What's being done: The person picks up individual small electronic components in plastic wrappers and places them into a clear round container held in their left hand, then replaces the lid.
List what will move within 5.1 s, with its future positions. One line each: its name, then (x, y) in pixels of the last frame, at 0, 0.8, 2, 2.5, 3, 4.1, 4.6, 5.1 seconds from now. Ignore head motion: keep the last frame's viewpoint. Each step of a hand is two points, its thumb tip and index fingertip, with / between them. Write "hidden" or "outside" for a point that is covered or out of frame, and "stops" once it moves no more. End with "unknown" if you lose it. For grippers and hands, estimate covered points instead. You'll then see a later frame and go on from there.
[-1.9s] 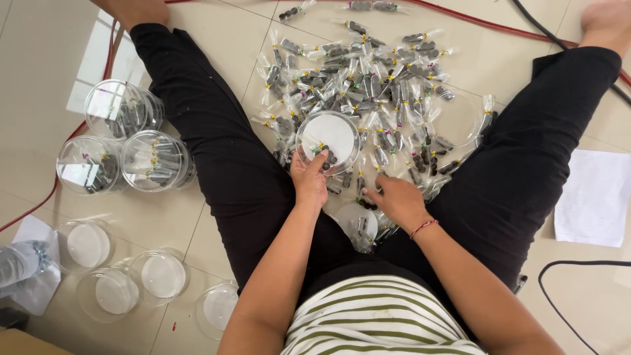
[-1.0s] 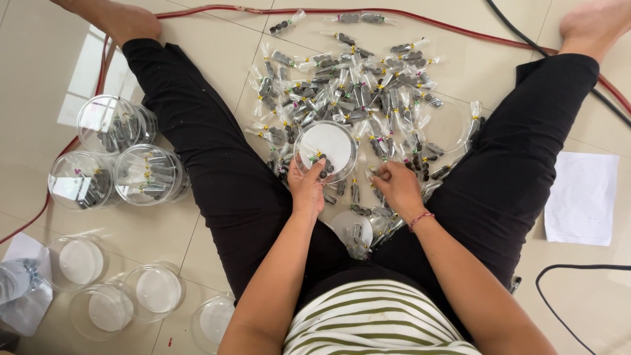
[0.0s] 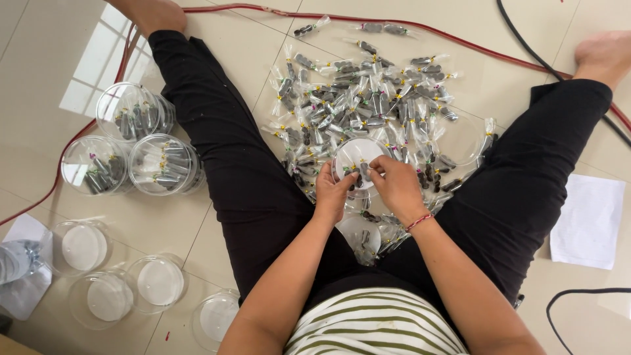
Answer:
clear round container: (359, 165) (363, 165) (353, 162) (360, 162) (360, 163) (363, 167) (364, 166) (346, 154)
wrapped dark piece with green tie: (353, 175) (354, 175) (343, 175) (349, 176) (351, 176) (354, 180) (353, 177) (337, 168)
wrapped dark piece with gold tie: (365, 170) (362, 172) (355, 172) (361, 174) (363, 173) (364, 178) (362, 175) (347, 163)
wrapped dark beads with green tie: hidden hidden (419, 165) (416, 156) (384, 165) (380, 173) (372, 164) (364, 156)
left hand: (360, 173)/(347, 161) (367, 175)/(351, 164) (351, 169)/(336, 159) (358, 173)/(344, 163) (355, 162)/(347, 162) (357, 173)/(348, 171) (360, 171)/(352, 167) (340, 160)/(331, 154)
right hand: (369, 173)/(370, 168) (368, 178)/(367, 166) (420, 176)/(421, 171) (417, 167)/(422, 162) (388, 174)/(389, 166) (389, 173)/(390, 173) (361, 180)/(364, 165) (445, 168)/(438, 164)

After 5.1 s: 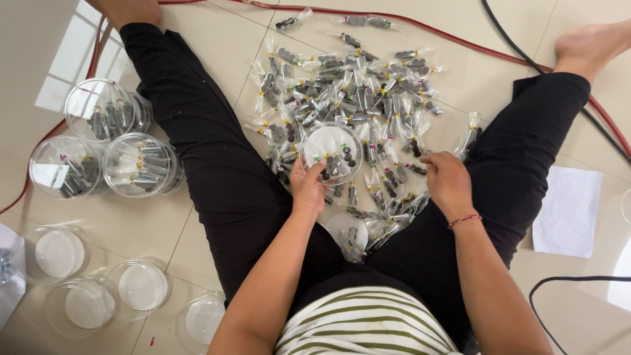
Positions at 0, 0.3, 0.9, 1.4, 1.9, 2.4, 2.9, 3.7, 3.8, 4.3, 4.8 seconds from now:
clear round container: (330, 153) (324, 151) (339, 155) (347, 157) (346, 160) (327, 148) (326, 148) (327, 151) (327, 151) (329, 153) (335, 155)
wrapped dark beads with green tie: (348, 155) (342, 153) (356, 157) (363, 156) (362, 160) (344, 148) (342, 146) (344, 150) (344, 150) (346, 153) (352, 155)
wrapped dark piece with pink tie: (417, 169) (418, 169) (406, 162) (340, 171) (337, 177) (322, 166) (320, 166) (322, 168) (323, 168) (324, 169) (329, 171)
wrapped dark piece with purple tie: hidden hidden hidden hidden hidden (390, 183) (390, 183) (395, 180) (395, 181) (410, 172) (412, 165)
left hand: (324, 160)/(314, 153) (317, 160)/(307, 152) (331, 161)/(322, 152) (340, 165)/(332, 160) (334, 169)/(328, 165) (316, 156)/(312, 152) (315, 157)/(309, 152) (316, 159)/(311, 151) (315, 159)/(311, 152) (318, 161)/(312, 154) (322, 163)/(316, 155)
right hand: (429, 166)/(422, 161) (419, 172)/(419, 164) (393, 168)/(401, 159) (340, 180)/(341, 173) (342, 180)/(338, 175) (368, 207)/(365, 202) (417, 183)/(409, 178) (382, 187)/(391, 180) (382, 186)/(391, 181) (396, 173)/(399, 175) (405, 167)/(403, 168)

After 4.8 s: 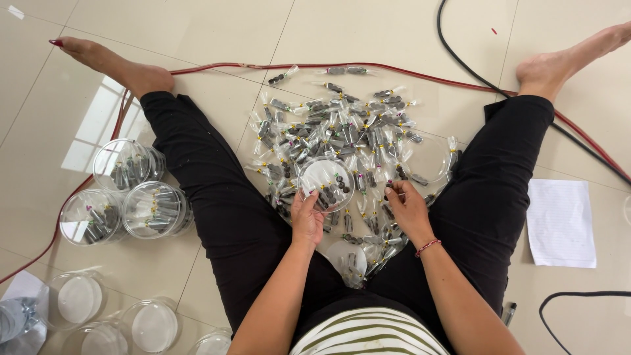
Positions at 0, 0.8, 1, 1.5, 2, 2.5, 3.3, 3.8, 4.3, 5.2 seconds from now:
wrapped dark piece with purple tie: (392, 186) (332, 193) (327, 198) (322, 198) (313, 194) (312, 195) hidden hidden hidden hidden
wrapped dark piece with twist tie: hidden hidden hidden hidden hidden (396, 196) (394, 197) (338, 194) (338, 196) (326, 192)
left hand: (315, 192)/(310, 186) (325, 192)/(320, 187) (326, 194)/(322, 189) (329, 190)/(322, 187) (317, 187)/(308, 182) (311, 191)/(303, 187) (320, 189)/(310, 184) (327, 191)/(318, 185) (328, 190)/(319, 185) (313, 189)/(305, 185)
right hand: (390, 189)/(390, 191) (339, 198)/(341, 190) (335, 198)/(336, 193) (332, 201)/(331, 195) (374, 194)/(371, 187) (406, 203)/(402, 198) (392, 198)/(396, 196) (339, 196)/(340, 188) (341, 194)/(339, 190) (392, 189)/(387, 184)

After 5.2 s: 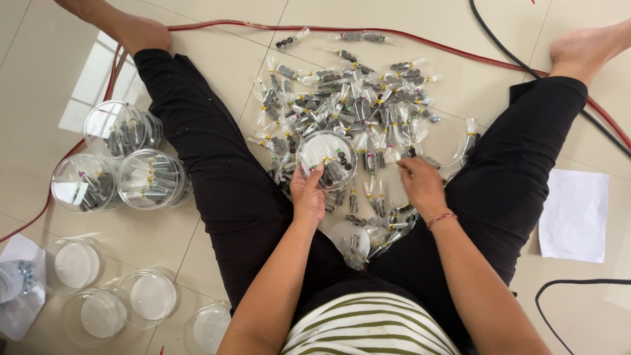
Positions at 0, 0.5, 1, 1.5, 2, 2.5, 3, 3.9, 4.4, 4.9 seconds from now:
clear round container: (326, 160) (326, 160) (328, 163) (330, 164) (334, 164) (338, 166) (326, 157) (323, 158) (329, 159) (333, 160)
wrapped dark piece with purple tie: hidden (390, 165) (370, 153) (389, 157) (370, 161) (353, 170) (342, 159) (338, 158) (345, 160) hidden
wrapped dark piece with twist tie: hidden hidden hidden hidden hidden hidden hidden (374, 163) (375, 153) (352, 161)
left hand: (320, 166)/(311, 161) (320, 165)/(310, 159) (322, 168)/(312, 161) (325, 168)/(315, 162) (328, 168)/(319, 161) (334, 167)/(325, 164) (319, 162)/(309, 156) (317, 162)/(307, 158) (322, 165)/(312, 159) (327, 165)/(318, 161)
right hand: (402, 171)/(398, 165) (382, 174)/(388, 162) (378, 163)/(361, 153) (396, 154)/(390, 146) (365, 166)/(370, 147) (354, 169)/(355, 164) (391, 180)/(387, 173) (365, 167)/(373, 155) (371, 155)/(377, 149) (360, 161)/(361, 158)

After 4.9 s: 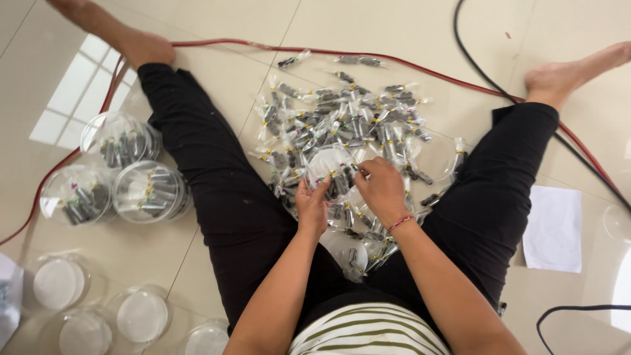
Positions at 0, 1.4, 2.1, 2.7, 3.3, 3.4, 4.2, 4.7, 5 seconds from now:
wrapped dark piece with twist tie: (351, 174) (340, 178) (337, 177) hidden hidden hidden hidden hidden hidden
wrapped dark piece with gold tie: hidden (411, 194) (399, 192) (416, 173) (412, 171) (412, 171) (412, 171) (412, 171) hidden
wrapped dark piece with green tie: hidden hidden hidden (386, 186) (377, 190) (380, 189) (358, 182) (355, 185) (351, 176)
right hand: (359, 174)/(359, 171) (387, 231)/(399, 194) (398, 198)/(397, 176) (419, 178)/(428, 174) (379, 195)/(378, 188) (383, 194)/(381, 187) (361, 179)/(364, 177) (364, 182)/(363, 181) (381, 176)/(379, 168)

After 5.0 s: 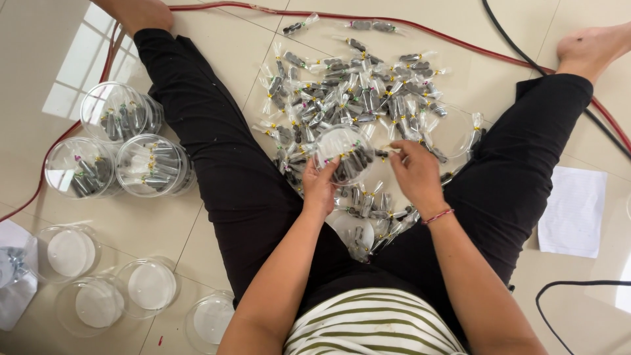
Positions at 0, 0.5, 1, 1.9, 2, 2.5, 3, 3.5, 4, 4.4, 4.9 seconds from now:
clear round container: (342, 154) (334, 151) (332, 150) (345, 155) (344, 155) (345, 155) (330, 146) (331, 149) (346, 158) (350, 160) (346, 156)
wrapped dark piece with gold tie: hidden (410, 173) (403, 181) (366, 166) (349, 166) (339, 171) (330, 161) (331, 165) hidden hidden hidden
wrapped dark piece with gold tie: hidden hidden hidden hidden hidden hidden (354, 196) (363, 193) (389, 165) (349, 173) (347, 169)
left hand: (336, 158)/(328, 152) (328, 157)/(318, 153) (327, 155)/(318, 152) (336, 153)/(331, 154) (328, 151)/(327, 155) (336, 156)/(332, 158) (319, 151)/(316, 152) (319, 155)/(315, 154) (333, 160)/(328, 156) (338, 165)/(334, 162) (342, 161)/(332, 156)
right hand: (392, 155)/(391, 147) (355, 206)/(374, 182) (396, 186)/(401, 177) (361, 168)/(366, 157) (349, 169)/(351, 158) (341, 166)/(334, 163) (364, 168)/(366, 165) (358, 203)/(362, 191) (382, 173)/(382, 163) (349, 176)/(349, 169) (355, 170)/(354, 162)

